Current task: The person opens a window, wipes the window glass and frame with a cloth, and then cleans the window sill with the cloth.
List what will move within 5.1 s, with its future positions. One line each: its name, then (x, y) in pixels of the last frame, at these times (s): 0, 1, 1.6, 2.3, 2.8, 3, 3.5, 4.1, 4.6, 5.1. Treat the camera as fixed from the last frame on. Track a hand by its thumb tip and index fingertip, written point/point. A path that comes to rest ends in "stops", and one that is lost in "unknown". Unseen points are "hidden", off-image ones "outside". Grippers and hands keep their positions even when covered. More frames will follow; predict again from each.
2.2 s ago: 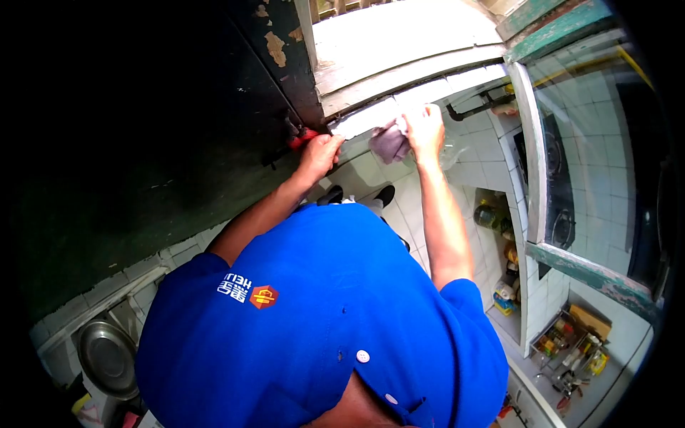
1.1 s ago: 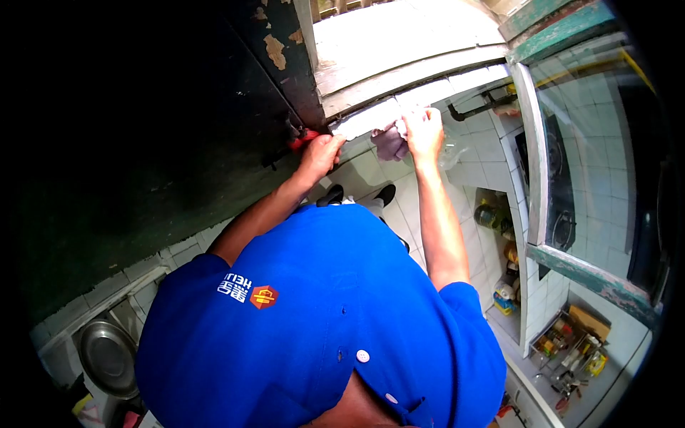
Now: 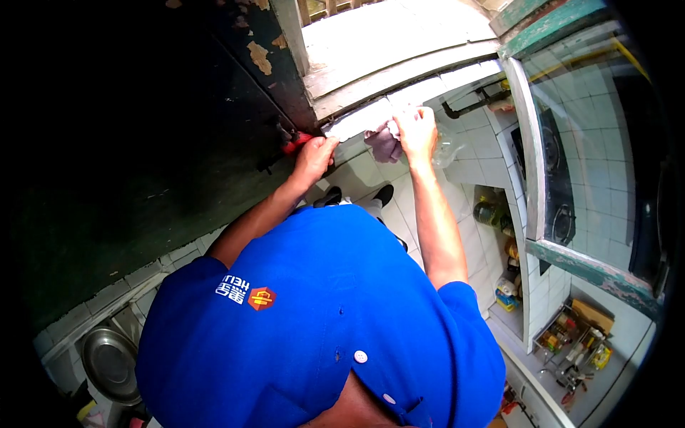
light purple cleaning cloth: (390, 137) (412, 117) (394, 117) (416, 116) (427, 112) (432, 99) (450, 98) (470, 91) (453, 97) (428, 101)
left hand: (337, 137)/(332, 156) (336, 137)/(332, 156) (337, 141)/(329, 159) (342, 147)/(332, 162) (387, 132)/(386, 123) (404, 123)/(403, 115) (408, 115)/(403, 113) (407, 115)/(401, 113) (403, 118)/(400, 114) (404, 120)/(401, 117)
right hand: (396, 113)/(414, 112) (414, 100)/(427, 101) (397, 105)/(407, 105) (420, 97)/(431, 99) (438, 91)/(444, 92) (425, 100)/(437, 90) (453, 94)/(455, 87) (475, 81)/(475, 81) (453, 87)/(456, 85) (425, 99)/(429, 90)

